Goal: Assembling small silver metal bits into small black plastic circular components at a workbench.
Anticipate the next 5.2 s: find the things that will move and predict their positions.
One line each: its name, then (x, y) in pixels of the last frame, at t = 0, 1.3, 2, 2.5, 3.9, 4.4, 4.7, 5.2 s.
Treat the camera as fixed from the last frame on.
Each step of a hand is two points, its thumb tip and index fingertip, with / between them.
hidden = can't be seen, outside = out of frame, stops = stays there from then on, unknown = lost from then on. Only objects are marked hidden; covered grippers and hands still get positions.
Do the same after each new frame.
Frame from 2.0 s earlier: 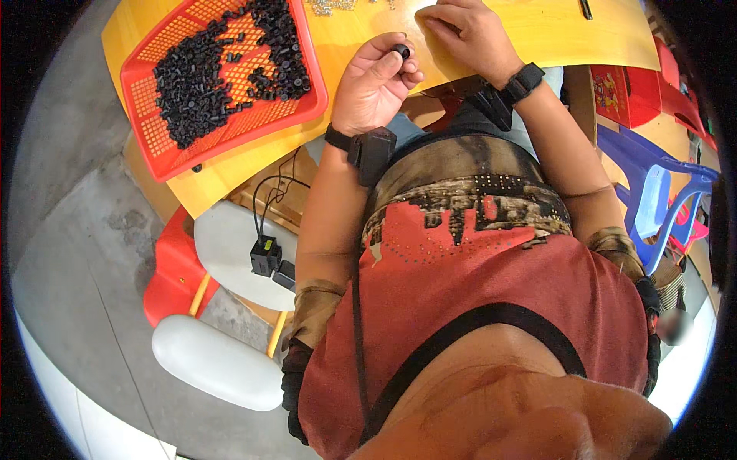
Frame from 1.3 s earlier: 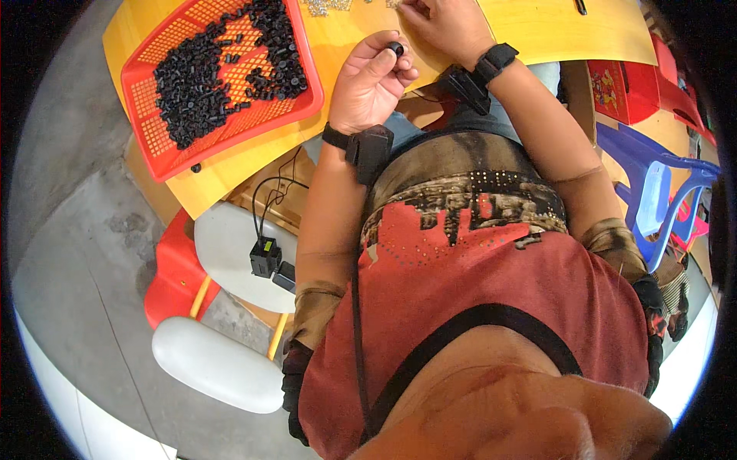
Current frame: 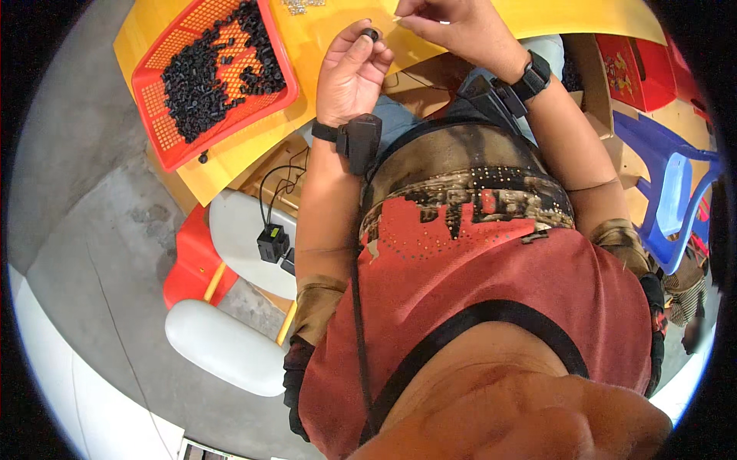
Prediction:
round black plastic cap: (370, 34) (374, 45) (374, 39) (373, 36) (378, 34) (387, 36) (393, 35) (399, 35)
small silver metal bit: (396, 18) (384, 43) (379, 39) (377, 37) (380, 36) (390, 36) (395, 36) (401, 36)
small black plastic pronged insert: hidden hidden hidden hidden outside (412, 26) (405, 33) (417, 31)
left hand: (358, 43)/(362, 23) (355, 49)/(364, 35) (363, 44)/(371, 28) (353, 39)/(362, 28) (358, 39)/(367, 27) (368, 40)/(375, 26) (371, 38)/(378, 24) (375, 39)/(385, 24)
right hand: (401, 21)/(403, 14) (394, 44)/(391, 35) (392, 48)/(386, 34) outside outside (419, 20)/(405, 16) (416, 31)/(395, 24) (434, 34)/(425, 23)

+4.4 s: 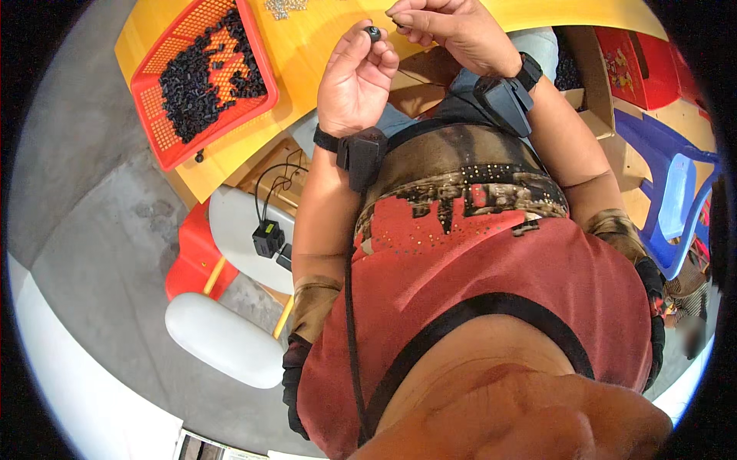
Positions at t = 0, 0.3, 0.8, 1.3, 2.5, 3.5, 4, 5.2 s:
round black plastic cap: (372, 33) (379, 32) (385, 31) (381, 34) (380, 33) (380, 32) (374, 38) (386, 58)
small black plastic pronged insert: (397, 22) (390, 29) (400, 27) (390, 34) (394, 28) (396, 31) (390, 37) (396, 66)
left hand: (353, 39)/(360, 24) (357, 36)/(364, 22) (361, 37)/(371, 22) (355, 45)/(361, 25) (358, 39)/(367, 23) (359, 41)/(361, 20) (367, 47)/(358, 28) (372, 60)/(355, 32)
right hand: (404, 16)/(390, 12) (400, 27)/(380, 21) (417, 29)/(407, 19) (399, 31)/(390, 27) (407, 26)/(393, 21) (402, 36)/(395, 31) (398, 45)/(397, 33) (404, 71)/(390, 54)

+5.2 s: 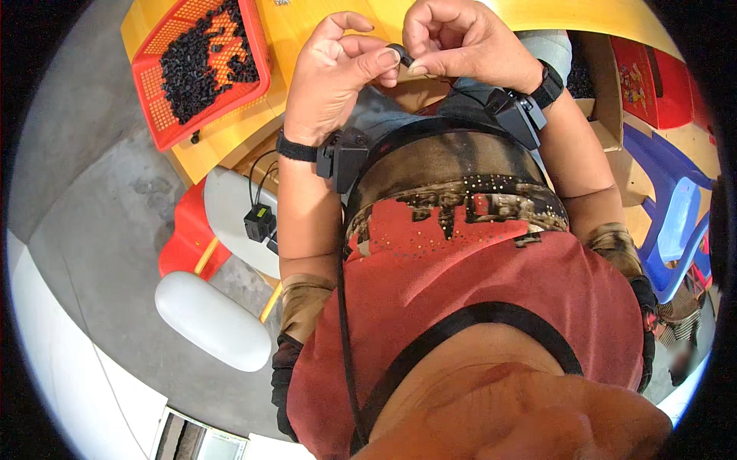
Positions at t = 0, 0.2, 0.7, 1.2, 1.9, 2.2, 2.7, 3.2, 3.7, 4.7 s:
round black plastic cap: (397, 53) (401, 61) (406, 90) (414, 128) (384, 82) (374, 56) (374, 47) (374, 45) (372, 46) (374, 81)
small black plastic pronged insert: (408, 62) (408, 71) hidden hidden (395, 87) (384, 61) (391, 48) (392, 46) (391, 47) (384, 88)
left hand: (382, 53)/(367, 22) (381, 62)/(370, 26) (397, 92)/(406, 51) (399, 121)/(414, 90) (377, 90)/(387, 61) (358, 65)/(367, 39) (353, 54)/(365, 33) (360, 56)/(365, 32) (367, 56)/(365, 30) (365, 85)/(340, 42)
right hand: (415, 68)/(402, 49) (412, 83)/(382, 51) (413, 109)/(396, 100) (418, 135)/(408, 126) (397, 95)/(389, 76) (401, 74)/(393, 61) (399, 54)/(390, 42) (405, 55)/(395, 42) (406, 54)/(397, 43) (389, 83)/(363, 59)

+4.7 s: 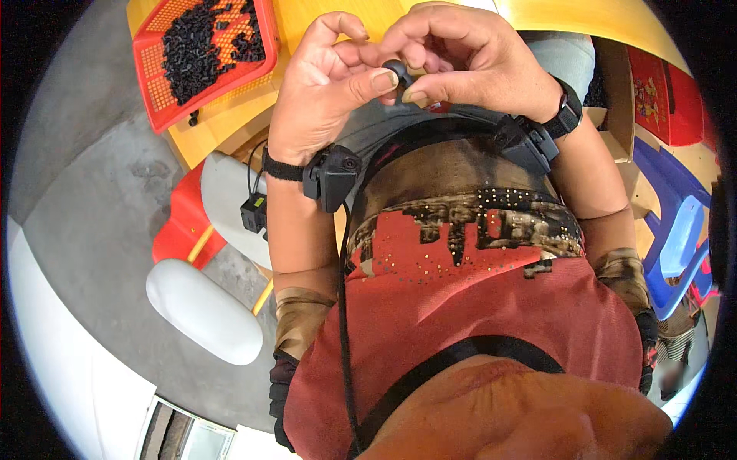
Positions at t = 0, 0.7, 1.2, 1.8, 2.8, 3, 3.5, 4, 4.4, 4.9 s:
round black plastic cap: (396, 72) (416, 95) (414, 96) (422, 91) (374, 38) (375, 33) (380, 3) outside outside outside
small black plastic pronged insert: (407, 82) hidden hidden hidden hidden hidden hidden outside outside outside
left hand: (385, 76)/(360, 27) (408, 91)/(409, 57) (410, 99)/(414, 63) (409, 81)/(419, 52) (355, 32)/(390, 23) (345, 37)/(370, 27) (353, 26)/(374, 15) outside outside outside
right hand: (413, 76)/(386, 46) (425, 108)/(399, 96) (425, 115)/(403, 102) (429, 113)/(405, 92) (378, 51)/(368, 25) (379, 44)/(365, 24) (369, 40)/(352, 19) outside outside outside

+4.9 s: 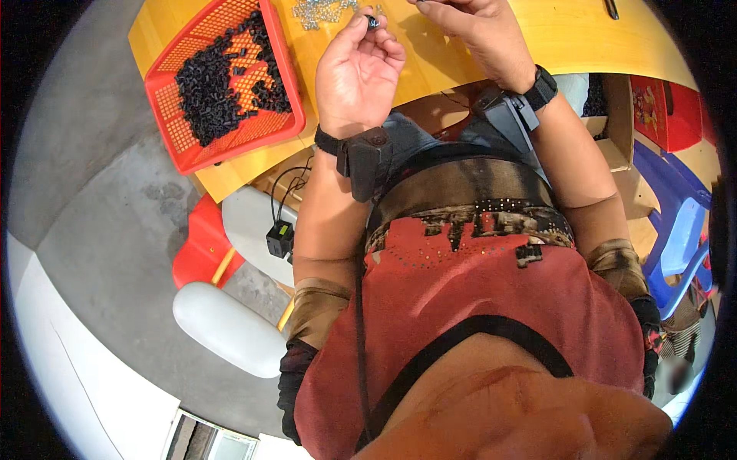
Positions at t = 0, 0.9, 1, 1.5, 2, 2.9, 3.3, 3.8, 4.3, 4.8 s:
round black plastic cap: (371, 22) (358, 53) (365, 47) (381, 49) (388, 52) stops
small silver metal bit: (375, 23) (361, 52) (368, 47) (385, 49) hidden hidden hidden hidden hidden hidden
small black plastic pronged insert: (413, 1) (405, 25) (404, 28) (400, 42) (406, 54) (400, 56) (403, 54) (403, 54) (406, 56) (407, 63)
left hand: (348, 25)/(360, 16) (332, 69)/(339, 52) (342, 55)/(347, 36) (357, 55)/(368, 36) (363, 54)/(375, 41) (367, 60)/(378, 43) (368, 60)/(381, 44) (366, 60)/(377, 44) (369, 64)/(377, 42) (376, 66)/(372, 39)
right hand: (417, 5)/(406, 1) (420, 18)/(414, 11) (422, 27)/(411, 18) (412, 43)/(395, 33) (410, 53)/(394, 42) (414, 54)/(401, 46) (416, 51)/(405, 45) (415, 50)/(404, 47) (417, 60)/(409, 52) (415, 69)/(419, 63)

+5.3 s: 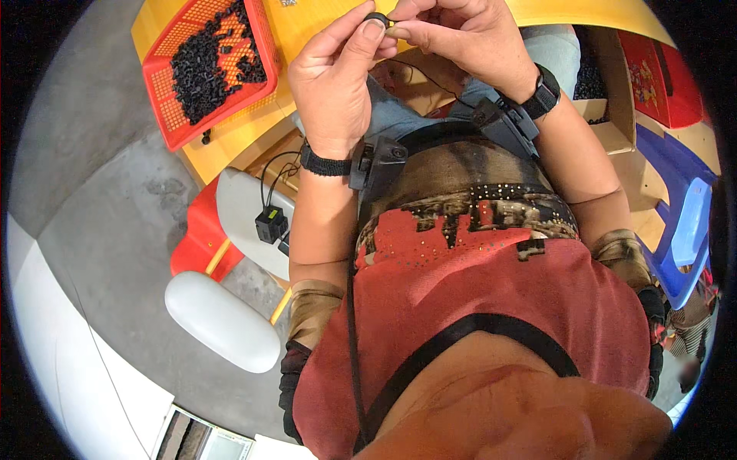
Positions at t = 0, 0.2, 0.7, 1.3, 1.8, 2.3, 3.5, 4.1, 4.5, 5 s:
round black plastic cap: (377, 21) (377, 22) (382, 22) (380, 20) (382, 20) (381, 21) (395, 39) (394, 51) (389, 51) (383, 46)
small black plastic pronged insert: (390, 23) (388, 27) (396, 21) (395, 20) (395, 22) (394, 24) (404, 48) hidden hidden hidden
left hand: (364, 27)/(360, 7) (364, 25)/(365, 4) (345, 28)/(355, 15) (347, 22)/(365, 11) (353, 25)/(364, 12) (359, 26)/(364, 9) (368, 45)/(351, 11) (379, 49)/(385, 19) (374, 52)/(376, 22) (365, 46)/(358, 23)
right hand: (397, 29)/(393, 22) (403, 36)/(396, 27) (407, 28)/(398, 17) (418, 28)/(408, 16) (406, 29)/(397, 19) (402, 29)/(396, 19) (414, 70)/(366, 40) (395, 72)/(378, 51) (391, 71)/(382, 48) (390, 66)/(366, 42)

